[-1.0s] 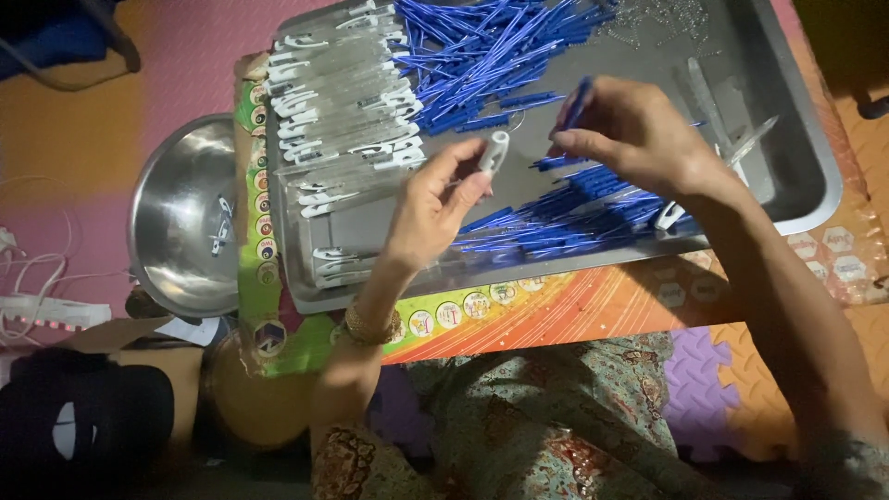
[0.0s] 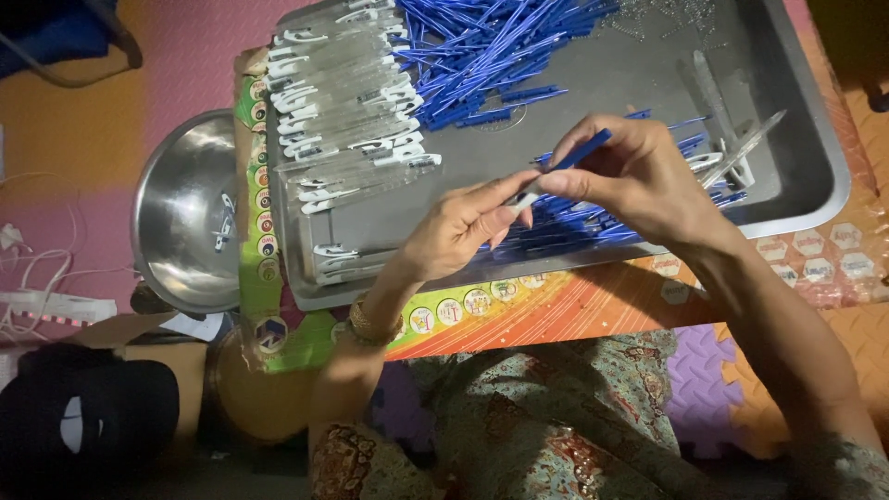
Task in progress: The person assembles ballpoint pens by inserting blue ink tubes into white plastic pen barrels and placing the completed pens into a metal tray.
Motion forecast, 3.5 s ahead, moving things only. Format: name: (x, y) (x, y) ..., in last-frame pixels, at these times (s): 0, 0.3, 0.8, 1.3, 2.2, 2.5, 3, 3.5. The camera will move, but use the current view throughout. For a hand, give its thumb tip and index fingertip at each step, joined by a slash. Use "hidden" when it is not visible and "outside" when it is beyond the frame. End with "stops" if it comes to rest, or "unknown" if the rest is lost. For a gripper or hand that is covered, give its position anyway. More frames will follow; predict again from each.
clear pen barrel with white clip: (517, 203) (519, 200) (521, 199) (518, 188) (500, 179) (493, 192) (167, 189) hidden
blue ink tube: (572, 157) (567, 161) (560, 166) (550, 167) (523, 156) hidden hidden hidden
left hand: (511, 214)/(530, 171) (505, 215)/(532, 171) (508, 209)/(535, 178) (517, 206)/(531, 176) (489, 202)/(505, 169) (486, 209)/(510, 203) (183, 204)/(183, 192) (238, 171)/(217, 146)
right hand: (545, 186)/(548, 177) (577, 162)/(566, 136) (559, 170)/(566, 149) (552, 158)/(562, 138) (543, 175)/(529, 138) (527, 195)/(515, 163) (606, 140)/(600, 113) (618, 143)/(607, 143)

